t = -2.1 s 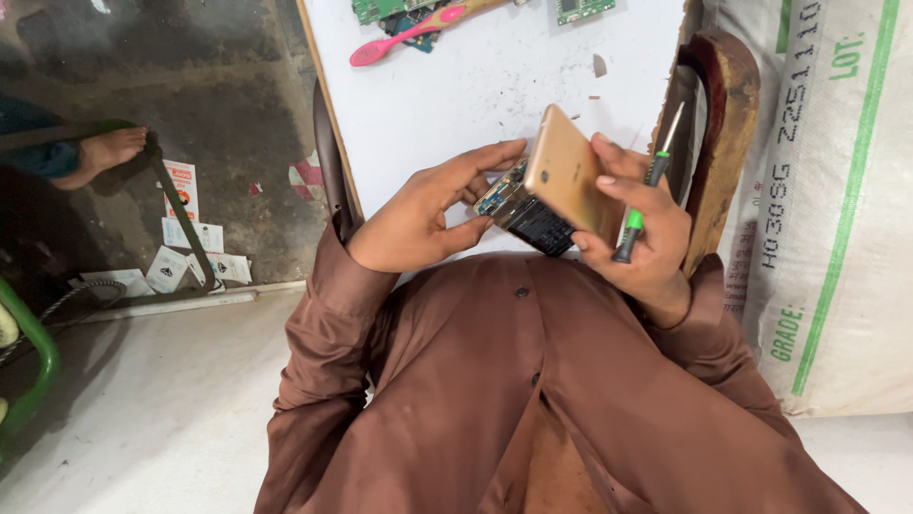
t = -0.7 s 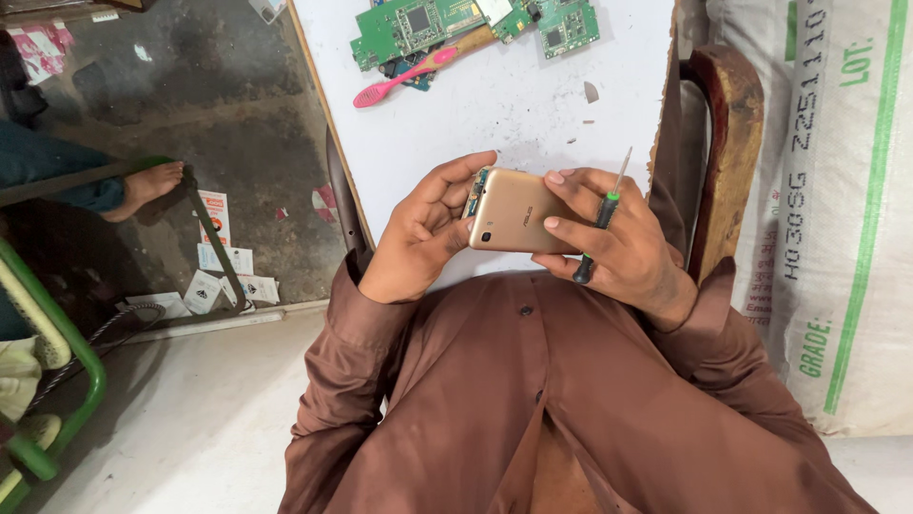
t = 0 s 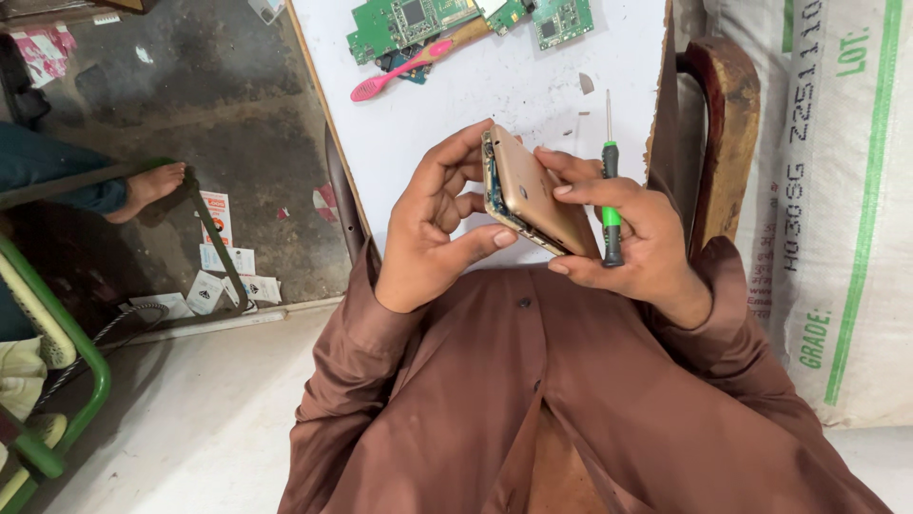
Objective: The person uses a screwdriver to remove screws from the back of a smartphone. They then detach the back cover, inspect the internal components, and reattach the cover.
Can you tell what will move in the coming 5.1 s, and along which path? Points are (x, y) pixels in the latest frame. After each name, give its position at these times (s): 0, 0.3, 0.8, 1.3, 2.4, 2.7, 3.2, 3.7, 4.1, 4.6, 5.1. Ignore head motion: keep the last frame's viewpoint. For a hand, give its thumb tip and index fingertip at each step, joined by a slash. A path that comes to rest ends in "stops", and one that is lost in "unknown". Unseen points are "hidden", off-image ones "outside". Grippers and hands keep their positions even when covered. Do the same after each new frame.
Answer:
opened smartphone body with black battery: (531, 211) (520, 206) (516, 199) (513, 192) (514, 183) (516, 179) (508, 183) (479, 197) (438, 197) stops
gold phone back cover: (539, 197) (531, 190) (525, 181) (522, 177) (522, 172) (525, 171) (519, 174) (522, 152) (500, 143) (491, 136) (491, 144)
green and black screwdriver: (611, 178) (596, 181) (591, 175) (588, 173) (577, 171) (580, 172) (574, 172) (582, 159) (581, 125) (569, 122) (581, 127)
left hand: (512, 237)/(482, 130) (516, 234)/(478, 122) (505, 219)/(470, 118) (525, 230)/(470, 111) (527, 225)/(477, 105) (517, 214)/(478, 104) (520, 218)/(474, 110) (477, 221)/(429, 125) (430, 217)/(389, 124) (423, 217)/(399, 123) (420, 218)/(408, 115)
right hand: (550, 268)/(557, 193) (545, 267)/(548, 190) (546, 255)/(543, 184) (546, 249)/(543, 185) (536, 249)/(536, 166) (543, 248)/(539, 163) (521, 247)/(535, 160) (535, 210)/(542, 156) (534, 150)/(542, 117) (522, 146)/(517, 117) (535, 158)/(522, 124)

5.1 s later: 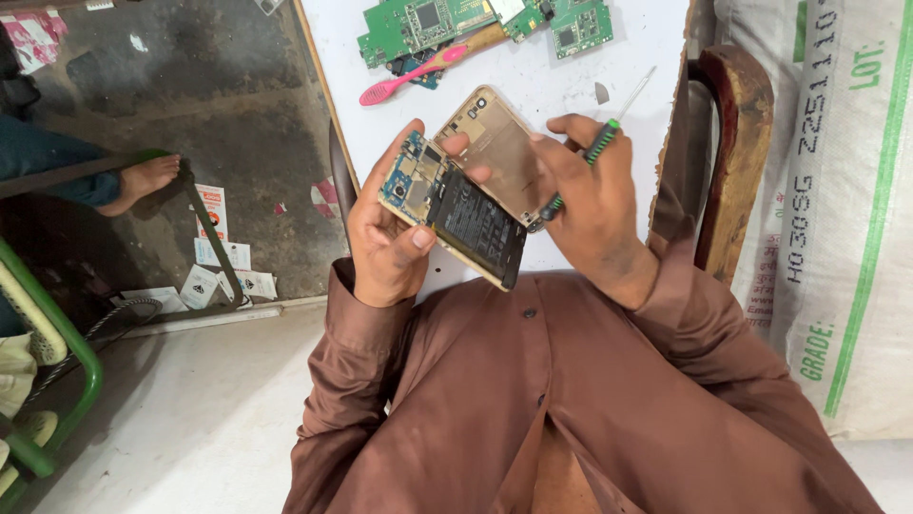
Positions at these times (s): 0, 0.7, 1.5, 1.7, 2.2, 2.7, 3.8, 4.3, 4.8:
opened smartphone body with black battery: (451, 208) (438, 217) (438, 214) (440, 206) (440, 199) (440, 198) (443, 173) (455, 153) (464, 153)
green and black screwdriver: (598, 144) (647, 165) (552, 111) (546, 110) (545, 114) (535, 128) stops
left hand: (429, 231)/(416, 122) (403, 244)/(418, 120) (403, 237)/(422, 116) (405, 233)/(420, 114) (402, 220)/(413, 106) (401, 222)/(412, 108) (401, 185)/(400, 73) (421, 171)/(416, 47) (426, 162)/(427, 35)
right hand: (544, 169)/(534, 136) (615, 207)/(573, 165) (565, 142)/(556, 108) (560, 137)/(556, 104) (547, 140)/(552, 100) (680, 112)/(683, 101) (590, 133)/(596, 122) (607, 106)/(612, 82) (588, 97)/(587, 77)

